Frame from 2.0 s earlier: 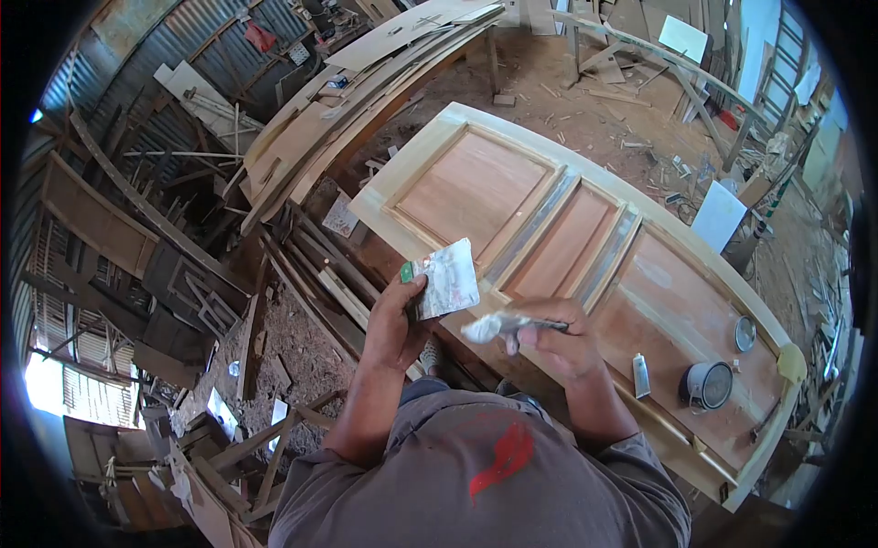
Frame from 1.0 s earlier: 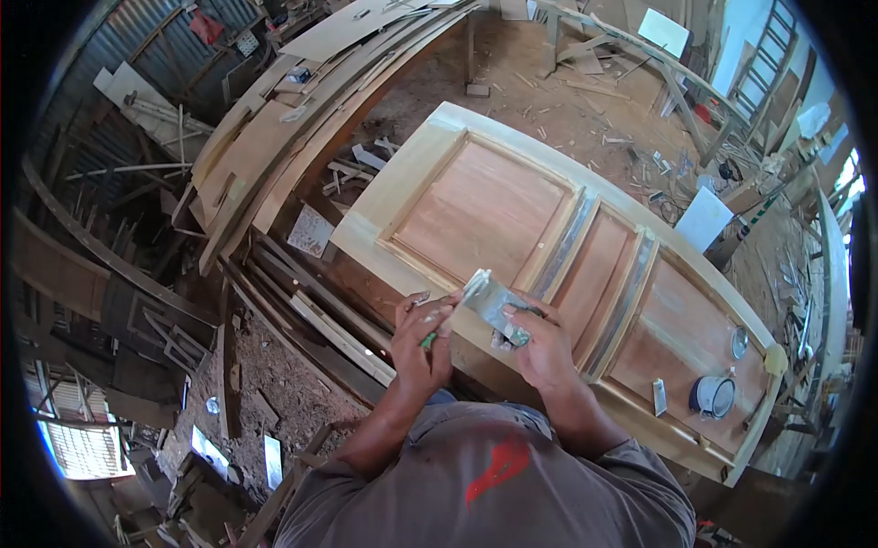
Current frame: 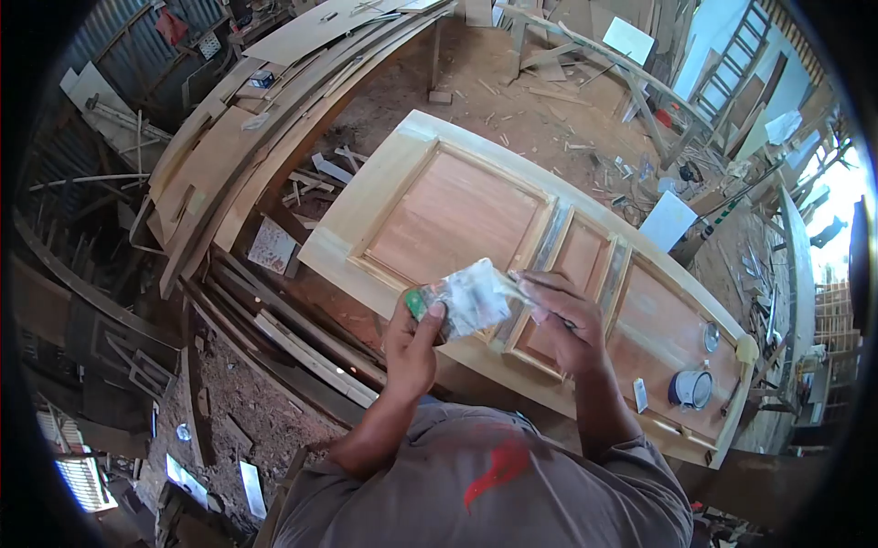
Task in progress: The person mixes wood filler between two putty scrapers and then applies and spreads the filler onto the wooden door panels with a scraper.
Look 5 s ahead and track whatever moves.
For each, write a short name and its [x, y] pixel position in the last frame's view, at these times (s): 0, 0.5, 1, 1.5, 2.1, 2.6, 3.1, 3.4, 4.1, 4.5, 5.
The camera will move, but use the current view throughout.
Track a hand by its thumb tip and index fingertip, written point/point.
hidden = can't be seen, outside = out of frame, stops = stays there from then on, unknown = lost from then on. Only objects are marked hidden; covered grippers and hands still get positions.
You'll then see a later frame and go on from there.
wide putty scraper with green grip: [461, 300] [389, 297] [454, 320] [499, 258] [548, 249] [491, 230] [385, 231] [352, 256] [317, 289] [325, 298] [313, 295]
narrow metal putty scraper: [531, 300] [508, 318] [507, 325] [547, 251] [566, 263] [543, 233] [432, 228] [381, 246] [377, 236] [361, 243] [361, 240]
left hand: [435, 312]/[434, 292] [366, 311]/[368, 292] [439, 327]/[454, 315] [485, 251]/[490, 235] [540, 259]/[547, 244] [476, 233]/[479, 220] [372, 228]/[378, 220] [340, 253]/[346, 247] [305, 291]/[307, 285] [313, 301]/[314, 294] [303, 297]/[304, 291]
right hand: [535, 318]/[524, 284] [506, 345]/[510, 311] [523, 337]/[523, 308] [557, 270]/[550, 250] [577, 269]/[564, 257] [549, 252]/[548, 226] [448, 247]/[427, 228] [406, 257]/[380, 248] [380, 246]/[375, 232] [363, 260]/[357, 239] [366, 248]/[363, 233]

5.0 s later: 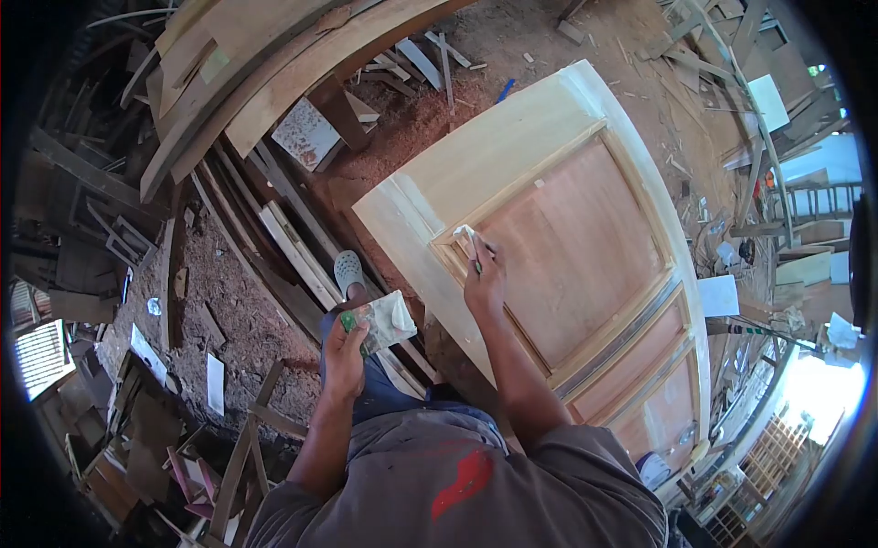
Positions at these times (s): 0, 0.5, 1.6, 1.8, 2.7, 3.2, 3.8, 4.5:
narrow metal putty scraper: [471, 242] [473, 237] [471, 241] [476, 242] [469, 239] [483, 243] [476, 239] [489, 248]
right hand: [473, 259]/[478, 236] [470, 264]/[472, 232] [472, 245]/[466, 244] [476, 245]/[470, 248] [463, 247]/[474, 229] [480, 244]/[476, 243] [481, 242]/[477, 241] [491, 252]/[488, 249]

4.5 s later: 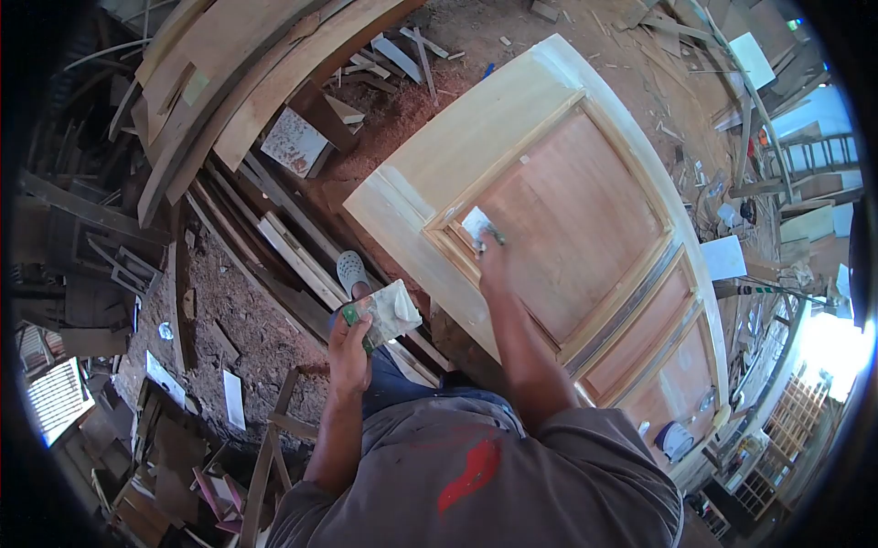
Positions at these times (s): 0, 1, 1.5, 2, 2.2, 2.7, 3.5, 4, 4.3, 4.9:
wide putty scraper with green grip: [384, 314] [377, 321] [374, 321] [382, 326] [374, 333] [361, 336] [367, 333] [418, 345] [438, 358] [455, 364]
narrow metal putty scraper: [481, 227] [468, 224] [473, 239] [465, 257] [448, 243] [455, 236] [492, 260] [531, 332] [551, 338] [534, 345]
left hand: [364, 316]/[367, 301] [358, 324]/[361, 306] [355, 326]/[357, 306] [362, 329]/[363, 312] [354, 338]/[355, 321] [342, 340]/[345, 325] [348, 339]/[350, 323] [399, 348]/[401, 326] [422, 361]/[423, 338] [438, 370]/[439, 346]
right hand: [483, 231]/[481, 229] [471, 224]/[466, 223] [475, 249]/[476, 233] [474, 276]/[460, 255] [457, 265]/[441, 243] [465, 251]/[449, 238] [495, 273]/[486, 254] [534, 343]/[535, 323] [550, 348]/[554, 329] [538, 363]/[527, 349]

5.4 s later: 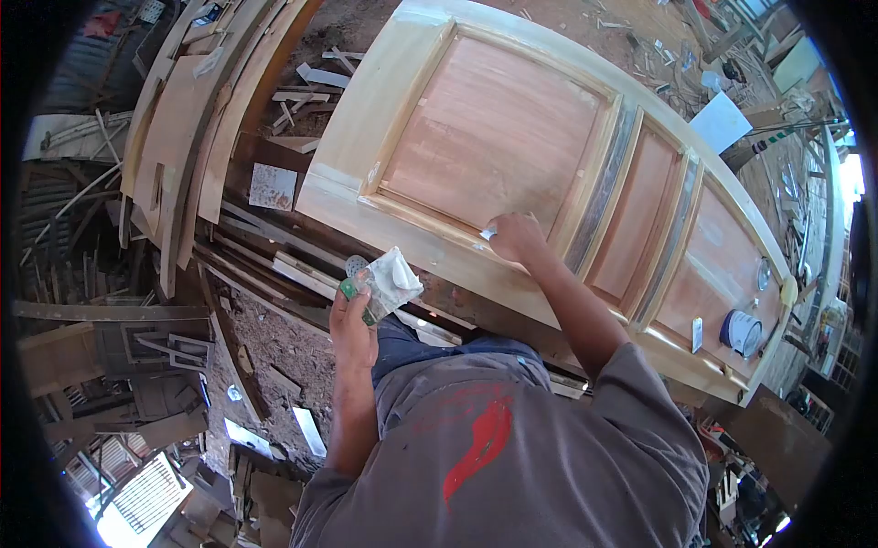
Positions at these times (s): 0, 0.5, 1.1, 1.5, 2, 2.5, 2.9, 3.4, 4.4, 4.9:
wide putty scraper with green grip: [384, 286] [376, 288] [380, 285] [376, 288] [384, 282] [443, 269] [449, 268] [451, 271] [458, 272] [446, 272]
narrow metal putty scraper: [490, 233] [479, 247] [487, 248] [466, 231] [570, 251] [554, 305] [550, 307] [556, 299] [552, 307] [544, 303]
left hand: [364, 290]/[364, 271] [356, 292]/[356, 273] [359, 291]/[358, 271] [354, 294]/[355, 276] [363, 287]/[364, 268] [427, 266]/[431, 246] [433, 267]/[437, 246] [433, 270]/[435, 247] [439, 273]/[442, 250] [427, 270]/[432, 248]
right hand: [499, 237]/[493, 230] [473, 227]/[478, 227] [496, 244]/[497, 244] [472, 233]/[474, 228] [589, 245]/[572, 246] [553, 320]/[558, 299] [551, 324]/[554, 303] [553, 314]/[557, 297] [550, 324]/[556, 306] [535, 311]/[550, 302]

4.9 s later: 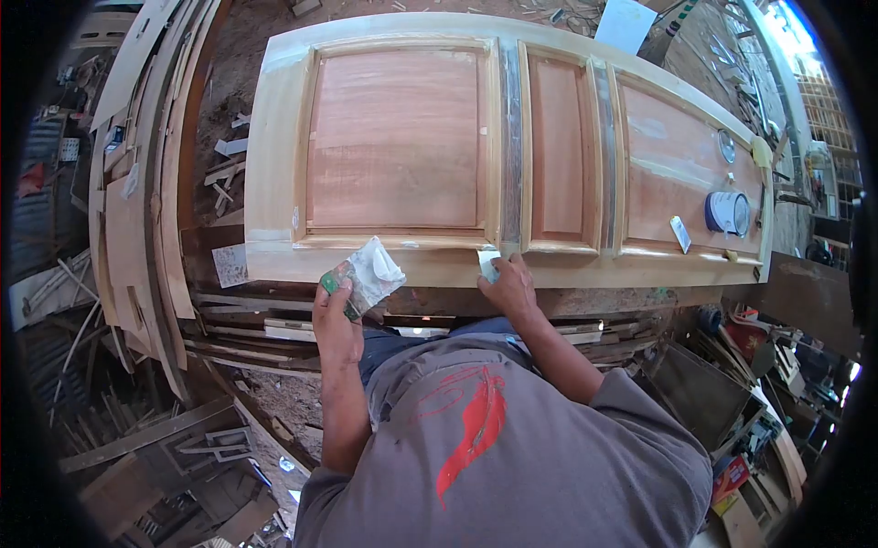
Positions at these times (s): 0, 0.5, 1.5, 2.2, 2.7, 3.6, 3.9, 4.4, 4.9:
wide putty scraper with green grip: [365, 278] [333, 286] [358, 289] [366, 283] [359, 285] [371, 279] [364, 282] [364, 281] [401, 292]
narrow metal putty scraper: [490, 267] [498, 254] [510, 263] [510, 255] [508, 255] [511, 257] [514, 261] [514, 249] [454, 305]
left hand: [345, 284]/[345, 262] [314, 290]/[316, 269] [338, 296]/[337, 277] [346, 290]/[345, 270] [339, 294]/[337, 274] [350, 285]/[348, 266] [344, 288]/[343, 268] [348, 287]/[348, 267] [379, 293]/[392, 277]
right hand: [483, 278]/[496, 263] [498, 267]/[503, 247] [520, 282]/[497, 236] [525, 271]/[501, 238] [524, 270]/[492, 242] [529, 266]/[499, 234] [529, 273]/[500, 242] [525, 271]/[507, 228] [475, 317]/[418, 266]

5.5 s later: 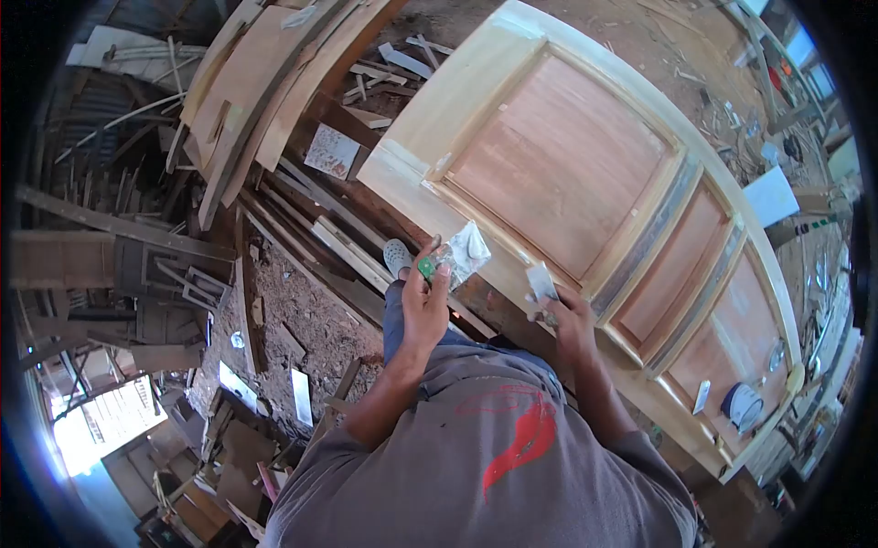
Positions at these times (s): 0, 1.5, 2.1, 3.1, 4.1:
wide putty scraper with green grip: [457, 256] [555, 298] [544, 322] [603, 390] [648, 279]
narrow metal putty scraper: [543, 289] [635, 311] [602, 349] [633, 399] [676, 315]
left hand: [443, 266]/[439, 243] [536, 304]/[538, 278] [528, 318]/[537, 295] [586, 393]/[613, 394] [646, 272]/[645, 256]
right hand: [541, 307]/[538, 289] [633, 327]/[634, 301] [608, 365]/[608, 351] [637, 415]/[640, 384] [670, 336]/[681, 319]

